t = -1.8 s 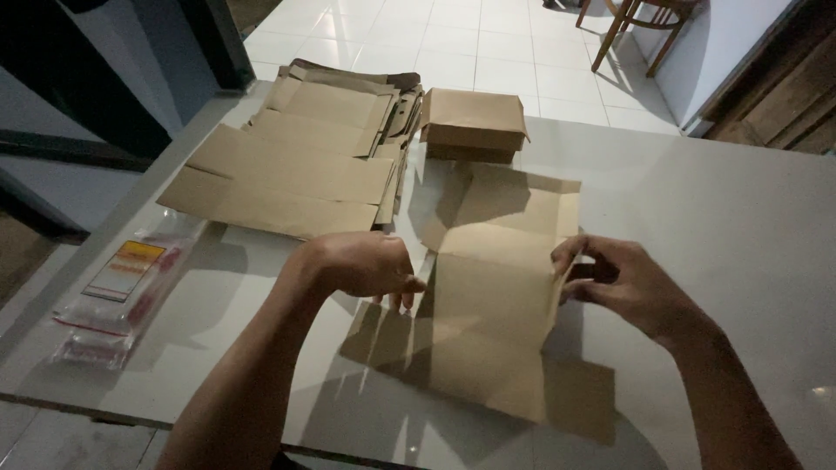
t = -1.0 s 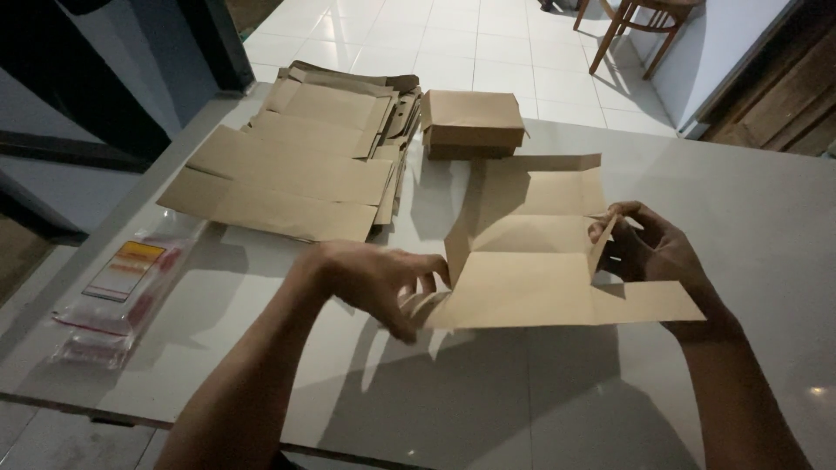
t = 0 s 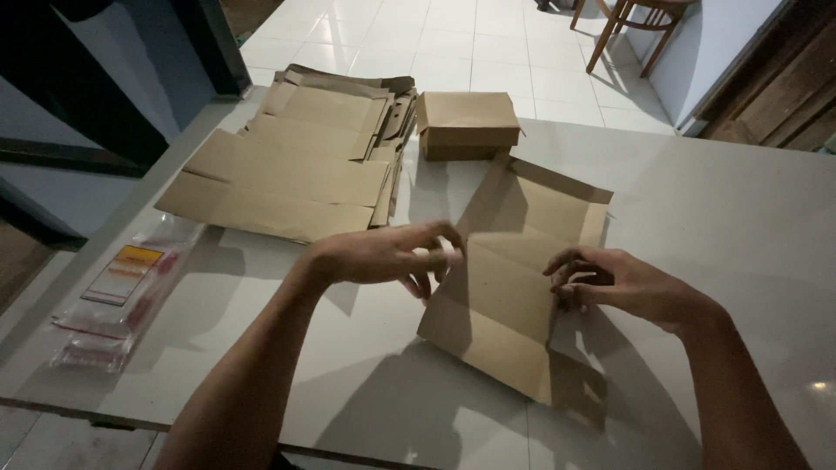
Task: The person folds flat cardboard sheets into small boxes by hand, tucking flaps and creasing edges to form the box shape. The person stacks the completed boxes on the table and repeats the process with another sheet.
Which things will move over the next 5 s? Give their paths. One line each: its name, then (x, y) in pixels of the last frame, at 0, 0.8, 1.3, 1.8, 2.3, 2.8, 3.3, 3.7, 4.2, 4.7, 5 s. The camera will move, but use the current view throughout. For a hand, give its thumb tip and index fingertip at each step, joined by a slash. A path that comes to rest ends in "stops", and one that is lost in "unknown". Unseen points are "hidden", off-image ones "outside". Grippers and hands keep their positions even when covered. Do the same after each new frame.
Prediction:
brown cardboard folding box: (515, 281) (521, 260) (518, 262) (518, 263) (518, 263) (517, 262) (521, 267) (519, 259) (502, 252) stops
left hand: (453, 258)/(464, 258) (465, 236)/(465, 238) (455, 262)/(455, 244) (476, 277)/(459, 224) (477, 274)/(472, 248) (468, 271)/(469, 246) (473, 274)/(485, 244) (466, 283)/(462, 203) (461, 261)/(441, 213) stops
right hand: (563, 289)/(544, 279) (608, 308)/(556, 262) (578, 323)/(543, 257) (578, 300)/(547, 289) (550, 311)/(552, 304) (549, 296)/(550, 296) (554, 289)/(557, 296) (560, 294)/(560, 288) (558, 251)/(558, 226) (570, 261)/(602, 247) (582, 271)/(594, 268)

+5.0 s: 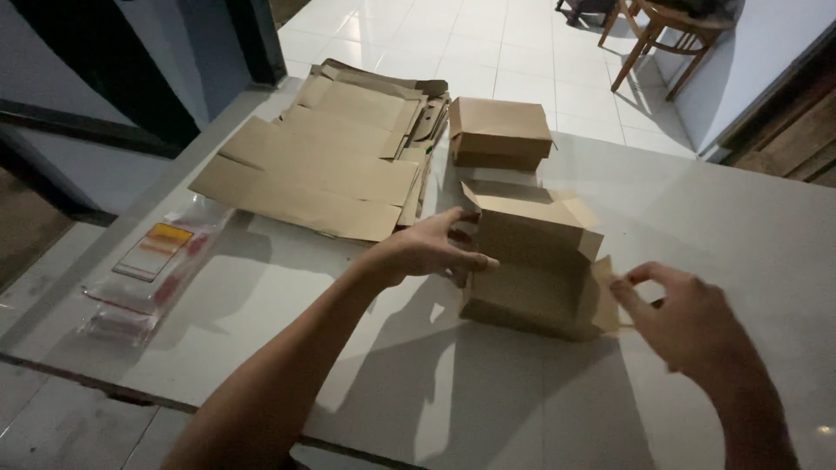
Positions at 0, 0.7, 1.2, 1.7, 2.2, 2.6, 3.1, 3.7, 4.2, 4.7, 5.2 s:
brown cardboard folding box: (533, 264) (529, 263) (533, 264) (525, 256) (520, 254) (515, 253) (525, 245) (528, 225) (528, 223) (531, 223) (529, 256)
left hand: (491, 269)/(478, 222) (487, 269)/(479, 230) (484, 267)/(479, 226) (482, 262)/(471, 216) (483, 264)/(485, 220) (475, 263)/(458, 209) (495, 261)/(482, 219) (486, 232)/(473, 203) (486, 231)/(479, 206) (493, 230)/(488, 190) (460, 228)/(488, 205)
right hand: (612, 291)/(622, 289) (589, 275)/(608, 259) (594, 271)/(620, 248) (600, 269)/(603, 235) (594, 266)/(585, 233) (592, 272)/(578, 223) (583, 247)/(583, 227) (580, 251)/(584, 231) (580, 249)/(590, 242) (567, 265)/(596, 236) (596, 263)/(587, 226)

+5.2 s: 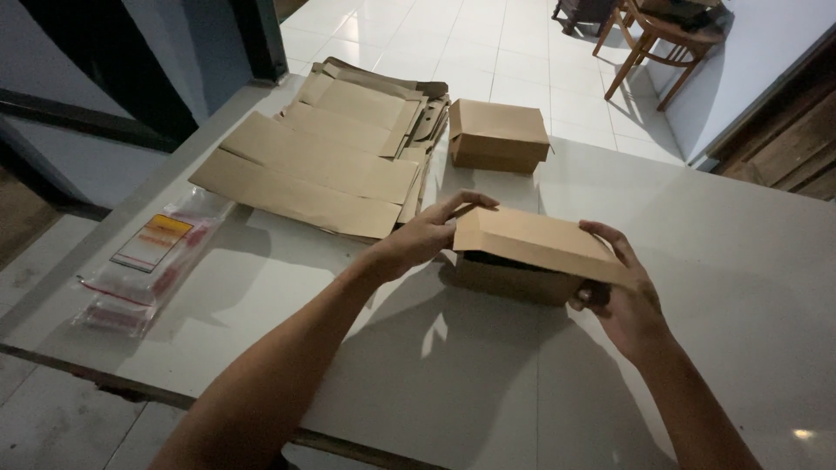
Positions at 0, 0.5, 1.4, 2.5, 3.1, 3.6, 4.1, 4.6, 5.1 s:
left hand: (462, 226)/(490, 204) (448, 214)/(492, 187) (473, 280)/(499, 202) (465, 260)/(505, 199) (468, 249)/(498, 201) (461, 260)/(493, 241) (469, 236)/(484, 224) (473, 233)/(496, 228) (532, 305)/(534, 229)
right hand: (594, 263)/(585, 228) (603, 243)/(585, 226) (580, 250)/(565, 228) (584, 247)/(574, 222) (578, 245)/(571, 223) (580, 243)/(575, 219) (573, 252)/(575, 225) (550, 297)/(555, 236) (569, 300)/(561, 236)

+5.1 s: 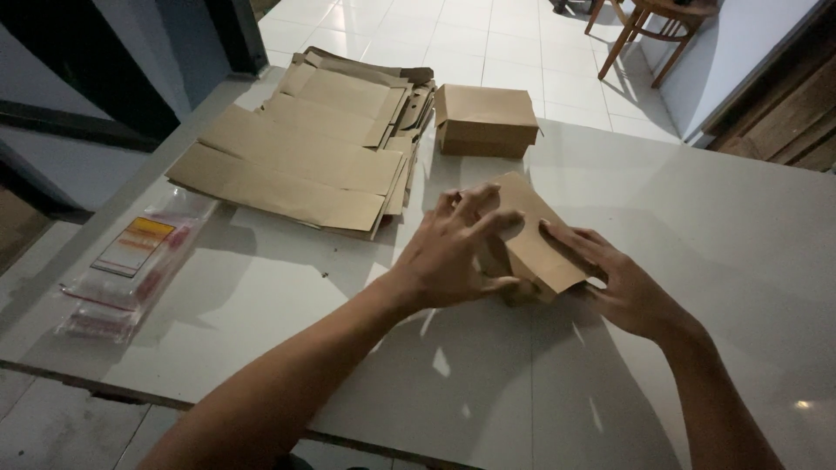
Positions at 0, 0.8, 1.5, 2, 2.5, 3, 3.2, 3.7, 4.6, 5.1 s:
brown cardboard folding box: (529, 239) (528, 239) (517, 221) (511, 215) (517, 208) (574, 210) (623, 205) (605, 141) (568, 124) (570, 133)
left hand: (521, 295)/(520, 216) (514, 302)/(516, 216) (478, 231)/(487, 222) (467, 219)/(488, 193) (462, 210)/(474, 176) (495, 245)/(510, 202) (493, 249)/(511, 217) (498, 255)/(511, 243) stops
right hand: (559, 287)/(549, 222) (550, 318)/(547, 234) (544, 292)/(547, 227) (546, 250)/(553, 209) (558, 242)/(565, 205) (563, 243)/(563, 198) (611, 220)/(627, 198) (591, 135)/(603, 133) (496, 121)/(518, 92) (497, 127)/(520, 102)

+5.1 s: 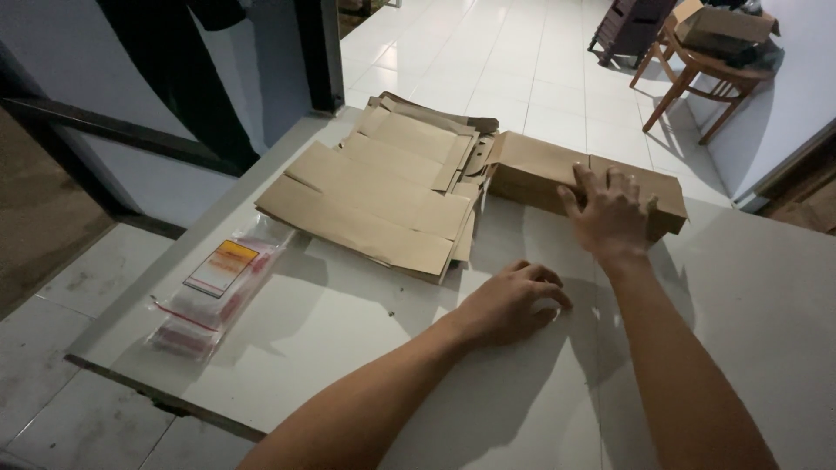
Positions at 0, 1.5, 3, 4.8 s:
brown cardboard folding box: (632, 200) (663, 208) (563, 139) (554, 134)
left hand: (553, 314)/(563, 305) (556, 313)/(569, 307) (552, 316)/(569, 308) (494, 281)/(528, 266)
right hand: (557, 187)/(580, 164) (614, 199)/(651, 178) (532, 137)/(554, 119) unknown

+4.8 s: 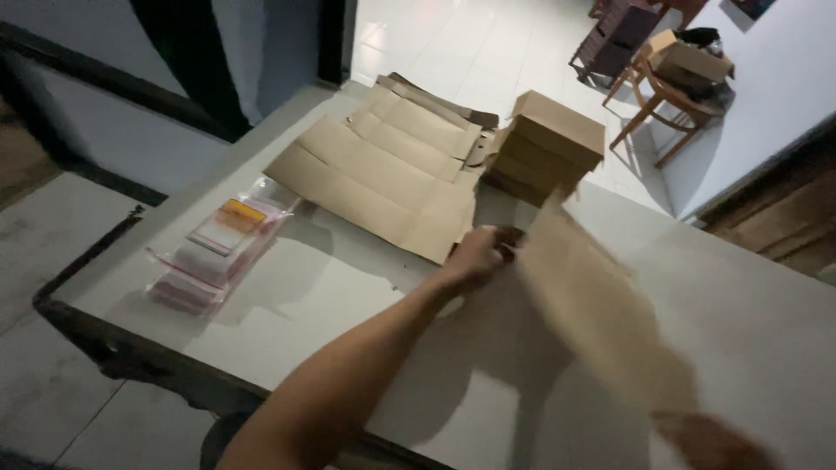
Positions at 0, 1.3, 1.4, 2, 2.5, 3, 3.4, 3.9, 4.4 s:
flat brown cardboard sheet: hidden (541, 381) (544, 376) (534, 353) (545, 364) (526, 361) (536, 340) (547, 335) (556, 356)
left hand: (501, 256)/(533, 245) (561, 306)/(579, 305) (572, 292)/(598, 278) (559, 282)/(571, 250) (575, 273)/(576, 240) (558, 272)/(564, 266) (585, 285)/(578, 260) (591, 285)/(588, 275) (598, 287)/(563, 228)

